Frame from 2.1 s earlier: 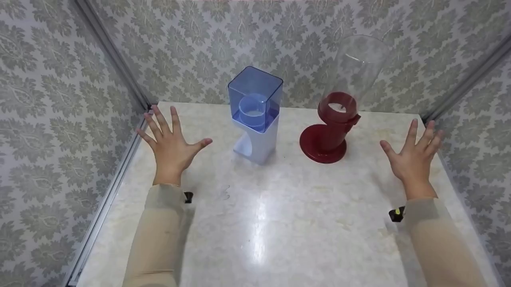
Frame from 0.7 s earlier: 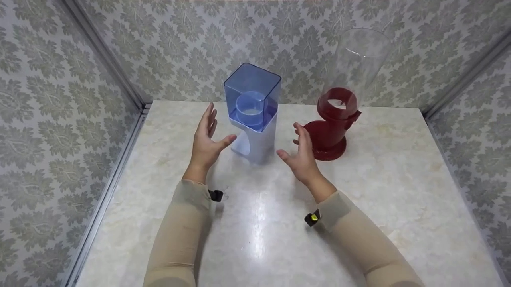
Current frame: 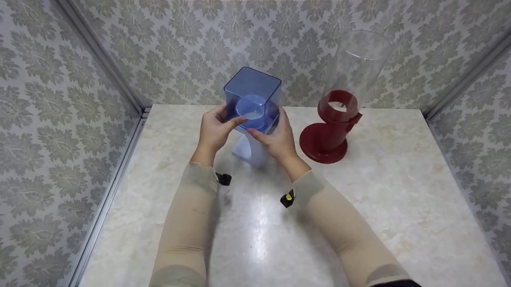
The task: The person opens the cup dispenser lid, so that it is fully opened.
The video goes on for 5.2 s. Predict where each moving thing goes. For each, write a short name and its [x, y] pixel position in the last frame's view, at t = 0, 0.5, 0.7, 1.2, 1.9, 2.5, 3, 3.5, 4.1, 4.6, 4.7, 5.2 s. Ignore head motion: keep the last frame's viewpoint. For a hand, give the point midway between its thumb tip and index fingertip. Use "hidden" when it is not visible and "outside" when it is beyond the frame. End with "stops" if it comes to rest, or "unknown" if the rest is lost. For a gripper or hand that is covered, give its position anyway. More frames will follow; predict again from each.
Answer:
blue translucent square lid: [252, 99] [249, 102] [248, 104] [250, 108] [254, 108] [255, 109] [254, 109] [253, 108] [258, 111] stops
pale blue square dispenser base: [252, 140] [250, 144] [248, 145] [250, 148] [257, 149] [253, 152] [251, 151] [252, 151] [259, 152] stops
left hand: [238, 108] [232, 115] [231, 118] [233, 124] [240, 134] [219, 115] [228, 114] [226, 120] [235, 133] [238, 136] [240, 138] [238, 142]
right hand: [258, 115] [255, 120] [255, 118] [259, 120] [266, 124] [265, 128] [255, 128] [259, 123] [266, 123] [265, 124] [266, 124] [270, 124]

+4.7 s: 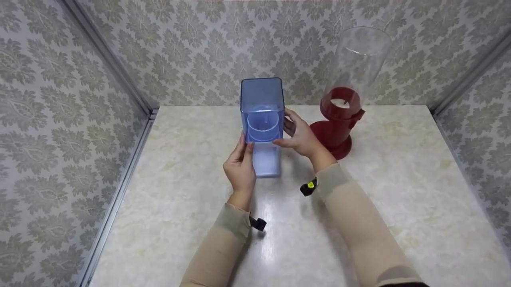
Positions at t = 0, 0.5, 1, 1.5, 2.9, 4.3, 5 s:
blue translucent square lid: [263, 109] [264, 110] [263, 109] [264, 109] [253, 108] [250, 114] [251, 114]
left hand: [243, 136] [242, 140] [234, 110] [243, 114] [231, 126] [242, 129] [245, 131]
right hand: [269, 122] [273, 122] [265, 123] [260, 121] [262, 121] [260, 123] [254, 106]

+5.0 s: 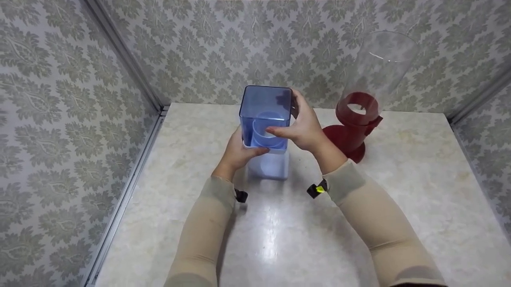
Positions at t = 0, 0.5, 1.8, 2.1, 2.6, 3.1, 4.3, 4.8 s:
blue translucent square lid: [266, 116] [261, 116] [287, 80] [284, 89] [277, 104] [278, 112] stops
left hand: [258, 133] [259, 133] [257, 135] [258, 139] [257, 138] [257, 139] [253, 139] [247, 142]
right hand: [270, 108] [267, 112] [292, 76] [292, 82] [283, 100] [283, 111] [289, 118] [329, 129]

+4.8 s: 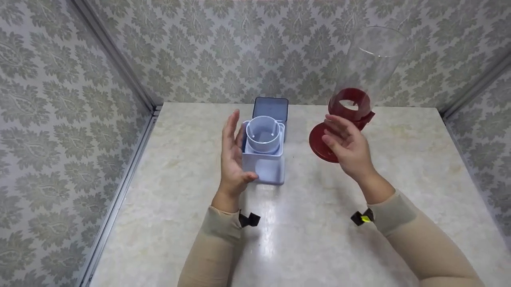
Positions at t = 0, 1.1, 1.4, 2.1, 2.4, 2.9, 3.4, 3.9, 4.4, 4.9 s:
clear cylindrical lid: [367, 69] [366, 71] [366, 70] [364, 74] [362, 77] [359, 87] [358, 97] [357, 99] [361, 104] [368, 109]
red round dispenser base: [346, 118] [348, 128] [348, 128] [347, 131] [346, 135] [342, 144] [340, 152] [341, 154] [341, 158] [345, 161]
left hand: [238, 140] [333, 106] [329, 102] [332, 107] [331, 113] [329, 123] [331, 130] [330, 135] [330, 144] [340, 163]
right hand: [321, 126] [371, 86] [359, 104] [353, 110] [356, 116] [360, 125] [361, 132] [361, 130] [356, 131] [357, 133]

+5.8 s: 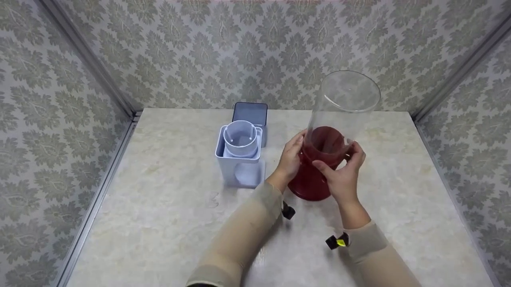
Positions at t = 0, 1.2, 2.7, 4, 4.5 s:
clear cylindrical lid: [341, 114] [350, 120] [352, 119] [357, 117] [353, 114]
red round dispenser base: [319, 163] [325, 169] [327, 170] [328, 167] [327, 165]
left hand: [302, 131] [307, 151] [301, 144] [308, 146] [306, 153]
right hand: [326, 148] [336, 153] [356, 137] [337, 142] [333, 142]

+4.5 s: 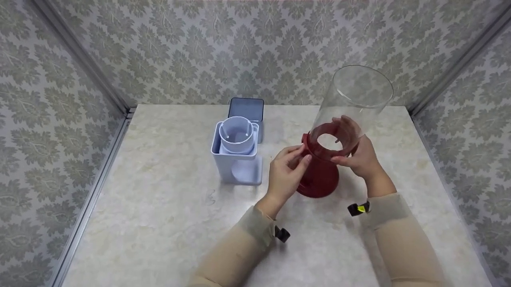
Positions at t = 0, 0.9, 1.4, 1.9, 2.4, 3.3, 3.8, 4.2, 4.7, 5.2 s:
clear cylindrical lid: [350, 109] [347, 110] [348, 112] [347, 109] [348, 110] [371, 75] [367, 63] [346, 83] [330, 100] [320, 106]
left hand: [303, 149] [302, 137] stops
right hand: [330, 137] [329, 138] [353, 97] [350, 90] [351, 93] [377, 58] [377, 45] [355, 66] [337, 86] [328, 94]

